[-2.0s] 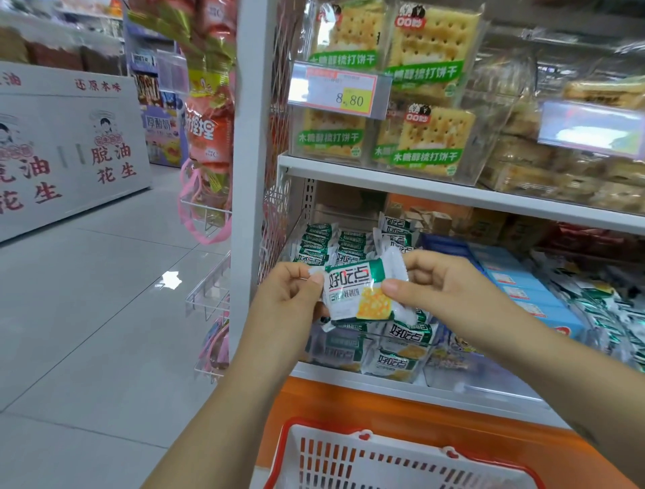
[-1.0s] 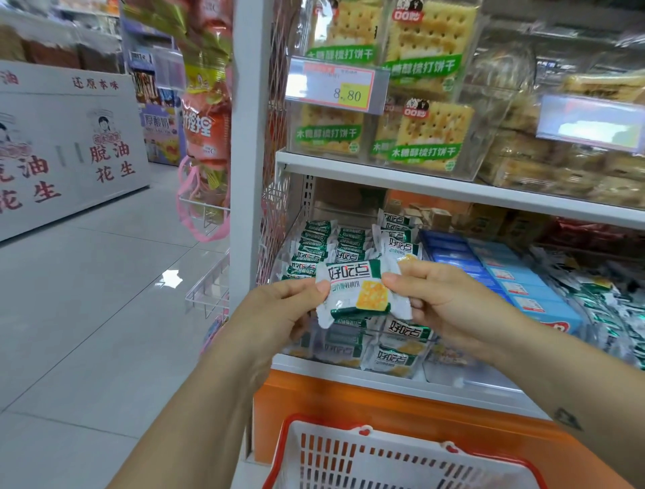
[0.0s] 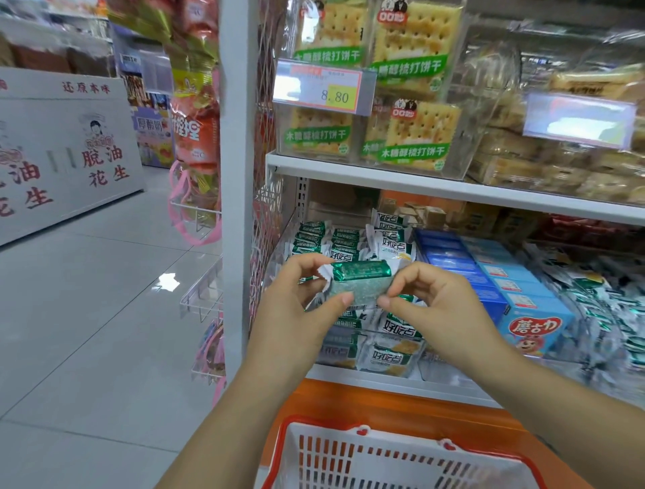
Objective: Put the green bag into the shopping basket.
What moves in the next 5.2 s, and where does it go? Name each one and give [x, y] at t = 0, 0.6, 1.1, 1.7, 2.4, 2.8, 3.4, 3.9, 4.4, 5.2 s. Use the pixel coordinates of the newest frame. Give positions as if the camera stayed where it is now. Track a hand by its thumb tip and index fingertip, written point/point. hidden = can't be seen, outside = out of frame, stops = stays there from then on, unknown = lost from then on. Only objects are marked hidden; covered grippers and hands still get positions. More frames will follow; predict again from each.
green and white cracker packet: [359, 281] [376, 296] [395, 256] [390, 253] hidden hidden hidden [396, 259] stops
green and white cracker packet: hidden [343, 261] [343, 261] [343, 261] [341, 259] [340, 244] [338, 273] [413, 351] [477, 381] [461, 390]
left hand: [352, 294]/[340, 263] [347, 289]/[352, 294] [286, 279]/[281, 265] [280, 282]/[274, 263] [275, 280]/[271, 265] [275, 280]/[272, 264] [336, 288]/[332, 243] [406, 338]/[404, 324] [468, 377]/[453, 373] [434, 370]/[429, 375]
right hand: [374, 300]/[388, 300] [377, 303]/[369, 281] [396, 257]/[397, 236] [380, 249]/[376, 217] [344, 263]/[343, 247] [350, 241]/[348, 235] [341, 282]/[333, 259] [414, 367]/[417, 320] [497, 368]/[503, 373] [491, 388]/[491, 397]

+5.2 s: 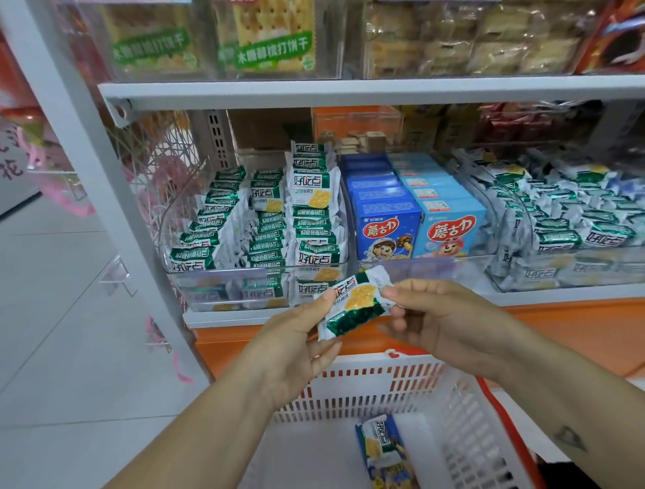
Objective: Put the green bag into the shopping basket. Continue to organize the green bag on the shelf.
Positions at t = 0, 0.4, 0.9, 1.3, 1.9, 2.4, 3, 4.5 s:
green and white cracker packet: [356, 303] [350, 293] [369, 370] [397, 428] [390, 462] [386, 461] [386, 461] hidden
green and white cracker packet: [266, 197] [266, 197] [266, 197] [266, 197] [266, 197] [266, 197] [266, 197] [246, 168]
left hand: [337, 290]/[342, 296] [333, 281]/[335, 293] [357, 344]/[359, 335] [314, 377]/[310, 347] [320, 394]/[304, 351] [324, 350]/[319, 329] [184, 250]/[183, 220] [173, 241]/[169, 212]
right hand: [384, 295]/[386, 303] [383, 301]/[396, 314] [373, 375]/[385, 359] [401, 433]/[411, 438] [396, 458]/[403, 453] [379, 395]/[374, 384] [259, 215]/[253, 209] [248, 171]/[242, 149]

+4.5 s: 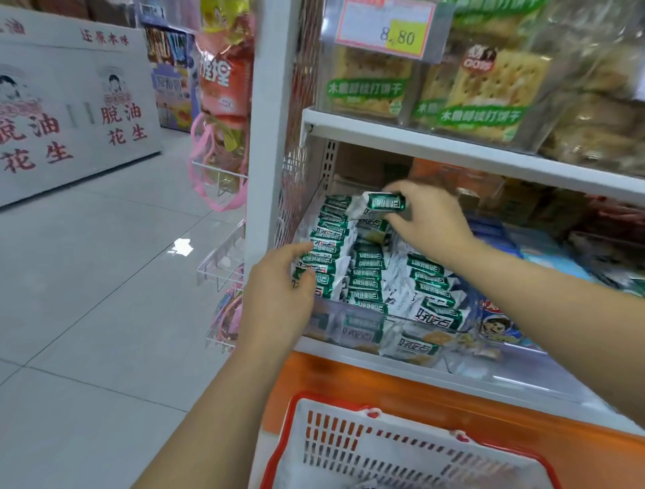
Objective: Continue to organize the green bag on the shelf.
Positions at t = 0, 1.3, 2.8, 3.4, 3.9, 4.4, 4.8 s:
green and white cracker packet: [379, 207] [400, 299] [411, 293] [416, 296] [414, 291] [418, 331] [424, 319]
left hand: [310, 264]/[312, 234] [382, 281]/[390, 303] [389, 274]/[382, 235] [383, 278]/[379, 267] [383, 287]/[391, 292] [414, 300]/[416, 320] [413, 292]/[419, 285]
right hand: [384, 211]/[381, 189] [432, 293]/[444, 304] [445, 291]/[460, 290] [460, 286]/[469, 282] [441, 294]/[442, 278] [438, 303]/[439, 298] [418, 326]/[413, 289]

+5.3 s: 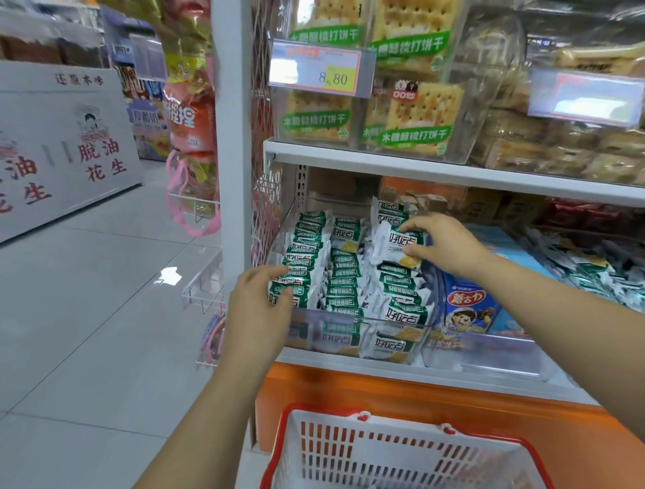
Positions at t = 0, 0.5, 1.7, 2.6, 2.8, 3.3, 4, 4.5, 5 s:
green and white cracker packet: [346, 237] [346, 237] [339, 212] [503, 431] [504, 431] [489, 438] [494, 430] [490, 420] [478, 420]
left hand: [285, 284]/[288, 261] [285, 279]/[293, 258] [262, 261]/[269, 254] [461, 418]/[468, 397] [470, 424]/[475, 401] [457, 419]/[457, 424] [463, 434]/[458, 421] [445, 389]/[456, 411] [448, 415]/[450, 392]
right hand: [401, 250]/[398, 230] [384, 237]/[379, 212] [347, 210]/[344, 194] [532, 432]/[524, 422] [523, 417]/[541, 432] [504, 425]/[504, 433] [504, 414]/[494, 421] [522, 393]/[514, 430] [507, 409]/[504, 410]

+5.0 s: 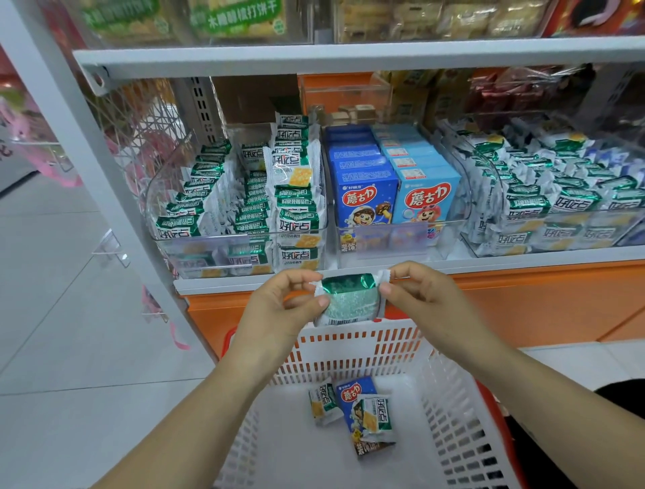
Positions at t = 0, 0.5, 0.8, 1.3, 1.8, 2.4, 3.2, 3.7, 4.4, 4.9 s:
green and white cracker packet: [351, 297] [354, 286] [358, 295] [321, 250] [289, 168] [294, 175] stops
green and white cracker packet: [253, 157] [253, 157] [253, 157] [253, 157] [253, 157] [253, 157] [259, 154] [246, 138] [248, 243] [339, 284]
left hand: [328, 299]/[326, 279] [324, 287]/[317, 288] [330, 273]/[327, 291] [285, 257]/[296, 258] [184, 204]/[192, 203] [115, 195]/[118, 184] [140, 186]/[105, 161] [134, 188]/[104, 160] [236, 239]/[234, 215] [323, 279]/[330, 274]
right hand: [377, 283]/[377, 285] [387, 273]/[387, 283] [380, 271]/[380, 269] [323, 261]/[316, 233] [292, 171]/[290, 146] [240, 145]/[235, 126] [259, 167]/[251, 144] [247, 136]/[238, 124] [246, 240]/[225, 215] [362, 267]/[377, 277]

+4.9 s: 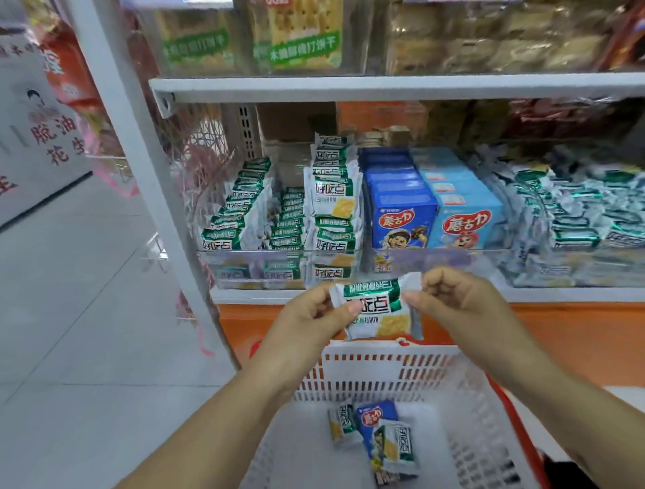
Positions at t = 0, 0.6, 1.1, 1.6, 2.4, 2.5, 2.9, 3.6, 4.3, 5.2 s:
green and white cracker packet: [377, 308] [393, 313] [386, 317] [381, 304] [377, 301] [380, 303] [357, 285] [330, 150] [335, 158] [335, 158]
left hand: [362, 302]/[368, 297] [359, 320]/[367, 327] [357, 318]/[360, 320] [340, 281]/[351, 306] [361, 309]/[349, 297] [363, 301]/[352, 291] [337, 272]/[342, 276] [221, 210]/[227, 201] [280, 231]/[286, 225] [255, 180]/[269, 174]
right hand: [402, 293]/[417, 304] [413, 286]/[410, 297] [401, 301]/[393, 308] [418, 277]/[410, 306] [403, 301]/[413, 305] [402, 297]/[410, 302] [365, 323]/[359, 288] [338, 135]/[354, 136] [351, 242]/[348, 232] [351, 252]/[345, 241]

